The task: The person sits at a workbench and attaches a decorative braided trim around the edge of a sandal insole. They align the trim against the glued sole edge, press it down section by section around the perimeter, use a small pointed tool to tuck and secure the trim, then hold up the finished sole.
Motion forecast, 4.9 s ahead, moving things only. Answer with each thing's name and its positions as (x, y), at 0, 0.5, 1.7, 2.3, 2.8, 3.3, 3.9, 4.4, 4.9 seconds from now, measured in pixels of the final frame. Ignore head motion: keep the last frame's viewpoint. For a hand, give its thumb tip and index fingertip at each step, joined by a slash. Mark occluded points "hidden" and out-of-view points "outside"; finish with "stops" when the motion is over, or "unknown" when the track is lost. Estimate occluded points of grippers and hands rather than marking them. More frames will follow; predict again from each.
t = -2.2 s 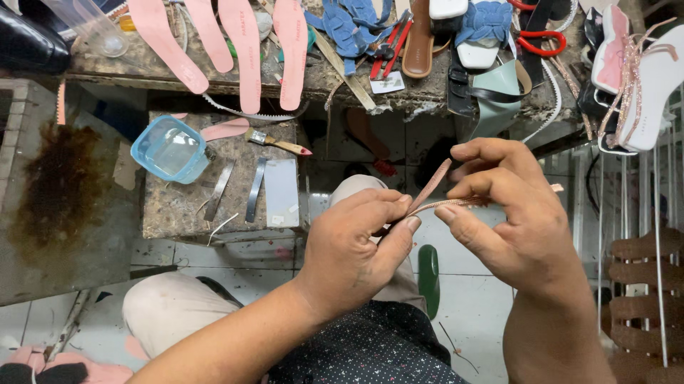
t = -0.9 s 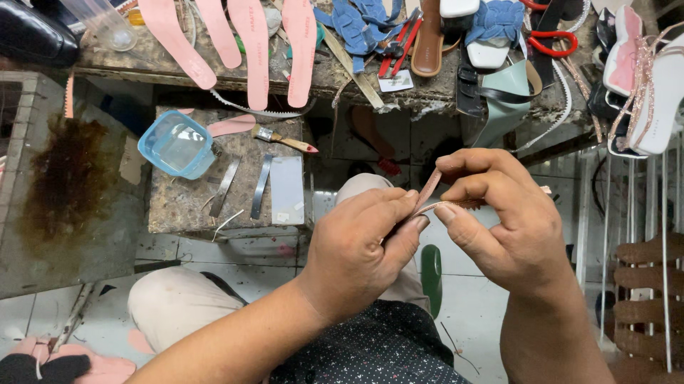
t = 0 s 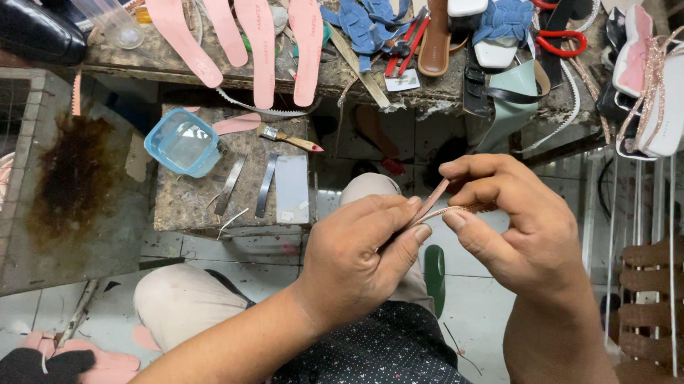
pinkish-brown sandal sole: (417, 215) (420, 215) (411, 237) (405, 240) (416, 232) (402, 229) stops
pink serrated trim strip: (440, 211) (441, 214) (434, 227) (428, 229) (433, 231) (427, 231) (427, 218) (426, 223) (423, 226)
left hand: (425, 233)/(417, 207) (428, 235)/(417, 210) (429, 249)/(416, 220) (423, 247)/(411, 233) (424, 248)/(418, 232) (412, 251)/(405, 218) (413, 250)/(400, 222) (408, 250)/(400, 230) (407, 254)/(401, 236)
right hand: (452, 216)/(458, 201) (450, 220)/(455, 205) (444, 234)/(450, 221) (438, 233)/(443, 222) (443, 235)/(444, 224) (437, 243)/(441, 231) (437, 225)/(443, 218) (434, 226)/(444, 222) (432, 230)/(441, 226)

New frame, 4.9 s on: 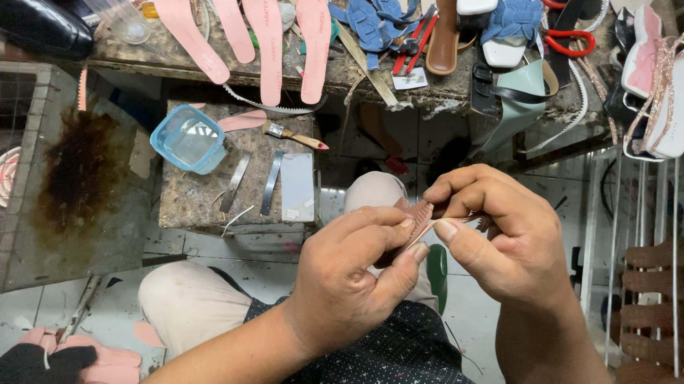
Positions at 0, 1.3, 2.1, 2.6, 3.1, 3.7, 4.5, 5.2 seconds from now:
pinkish-brown sandal sole: (408, 226) (397, 233) (391, 224) (384, 226) (385, 225) (387, 227) (383, 227) (371, 235)
pink serrated trim strip: (434, 223) (419, 236) (406, 242) (395, 253) (392, 254) (394, 252) (386, 253) (377, 254)
left hand: (419, 251)/(413, 233) (410, 249)/(398, 227) (397, 257)/(388, 238) (385, 264)/(370, 249) (389, 275)/(377, 246) (390, 269)/(377, 250) (385, 264)/(372, 247) (369, 265)/(355, 252)
right hand: (443, 227)/(452, 223) (431, 242)/(432, 236) (419, 247)/(418, 243) (414, 254)/(413, 251) (410, 266)/(406, 251) (410, 255)/(405, 248) (403, 257)/(399, 248) (395, 258)/(391, 251)

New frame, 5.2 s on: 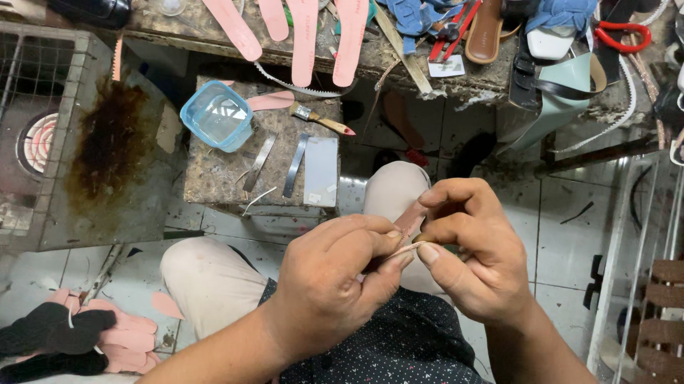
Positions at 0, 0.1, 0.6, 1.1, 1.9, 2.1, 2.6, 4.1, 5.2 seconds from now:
pinkish-brown sandal sole: (406, 226) (406, 226) (406, 228) (405, 230) (398, 236) (396, 234) (387, 245) (379, 249) (371, 247)
pink serrated trim strip: (411, 246) (412, 250) (414, 256) (409, 244) (406, 246) (401, 251) (391, 254) (384, 256) (375, 253)
left hand: (405, 256)/(392, 242) (407, 258)/(391, 244) (410, 267)/(399, 239) (404, 261)/(393, 244) (398, 267)/(385, 246) (393, 265)/(379, 251) (386, 266)/(373, 250) (379, 266)/(372, 246) (368, 268)/(359, 244)
right hand: (427, 252)/(423, 244) (429, 254)/(424, 249) (432, 264)/(422, 260) (425, 250)/(418, 243) (420, 253)/(414, 243) (415, 259)/(407, 249) (406, 262)/(404, 261) (398, 265)/(391, 259) (393, 258)/(388, 258)

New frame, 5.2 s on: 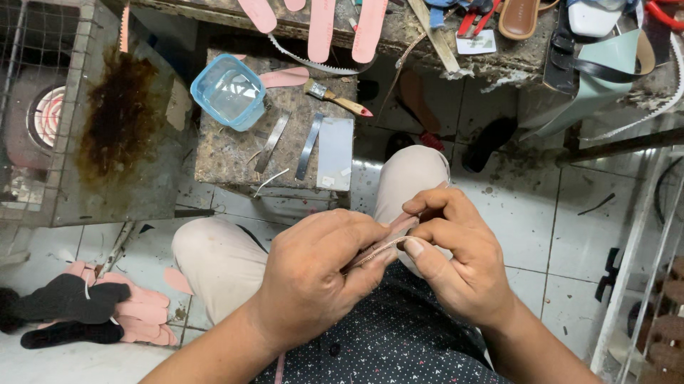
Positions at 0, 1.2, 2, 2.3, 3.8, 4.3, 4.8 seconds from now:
pinkish-brown sandal sole: (391, 235) (389, 236) (370, 241) (367, 241) (372, 257) (388, 255) (392, 257)
pink serrated trim strip: (395, 241) (393, 244) (382, 241) (379, 240) (388, 259) (397, 262) (398, 262)
left hand: (388, 257)/(380, 231) (387, 261)/(378, 238) (373, 255)/(361, 235) (374, 255)/(366, 237) (373, 269)/(374, 243) (385, 264)/(390, 248) (384, 264)/(399, 250)
right hand: (413, 246)/(407, 246) (409, 249)/(405, 252) (396, 248)/(390, 249) (392, 247)/(387, 250) (398, 264)/(400, 239) (407, 271)/(419, 241) (404, 272)/(415, 245)

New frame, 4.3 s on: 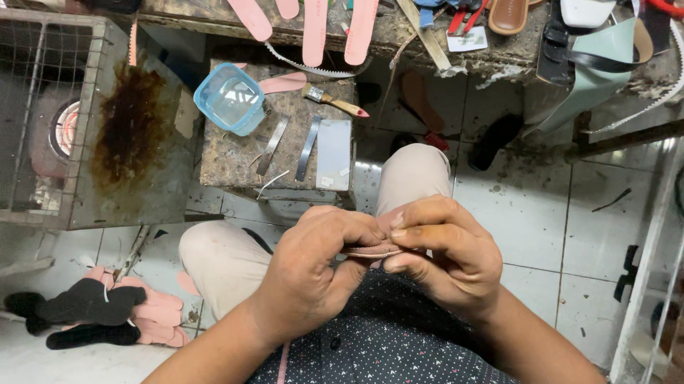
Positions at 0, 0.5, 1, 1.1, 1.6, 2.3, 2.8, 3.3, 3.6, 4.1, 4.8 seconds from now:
pinkish-brown sandal sole: (371, 249) (374, 249) (370, 243) (366, 244) (358, 242) (350, 250) (349, 248) (357, 253) (363, 258) (359, 256) (353, 248)
pink serrated trim strip: (381, 255) (381, 255) (375, 256) (371, 256) (353, 234) (354, 246) (349, 245) (358, 245) (357, 244) (354, 241) (352, 236)
left hand: (369, 257)/(370, 241) (368, 257)/(379, 242) (352, 252)/(365, 233) (346, 250)/(362, 233) (340, 239)/(340, 232) (342, 257)/(343, 239) (337, 259)/(340, 241) (335, 250)/(333, 238) (340, 251)/(338, 239) (345, 244)/(340, 233) (335, 237)/(330, 223)
right hand: (391, 264)/(402, 234) (387, 264)/(397, 238) (387, 276)/(400, 239) (383, 272)/(398, 243) (369, 268)/(375, 234) (367, 265)/(375, 239) (353, 258)/(360, 241) (376, 240)/(365, 238) (373, 243)/(370, 246) (367, 242)/(371, 241) (364, 233)/(356, 230)

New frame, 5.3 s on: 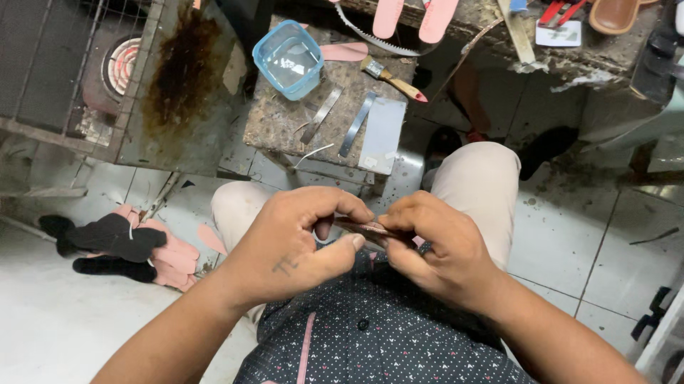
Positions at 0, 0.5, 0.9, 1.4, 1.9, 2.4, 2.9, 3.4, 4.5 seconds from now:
pinkish-brown sandal sole: (370, 230) (369, 212) (337, 224) (326, 248) (330, 260) (335, 239) (292, 240) (288, 238) (294, 230)
pink serrated trim strip: (372, 226) (369, 208) (372, 220) (369, 241) (371, 249) (369, 231) (335, 237) (330, 238) (333, 228)
left hand: (354, 246)/(360, 223) (353, 222)/(342, 174) (347, 284)/(352, 156) (319, 299)/(359, 201) (325, 307)/(365, 211) (350, 286)/(355, 174) (302, 248)/(310, 202) (313, 244)/(316, 203) (317, 234)/(320, 186)
right hand: (385, 245)/(387, 222) (385, 228)/(392, 212) (396, 240)/(389, 212) (392, 236)/(387, 224) (388, 251)/(390, 244) (389, 235)/(386, 218) (355, 242)/(343, 237) (353, 238)/(342, 237) (352, 233)/(341, 228)

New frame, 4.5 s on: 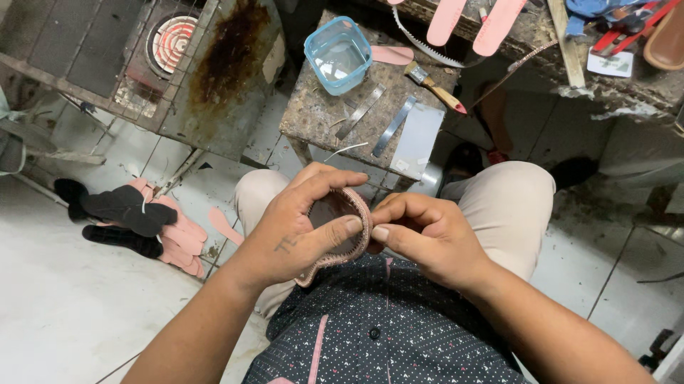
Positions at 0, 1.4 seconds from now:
left hand: (354, 227)/(361, 181) (363, 224)/(360, 201)

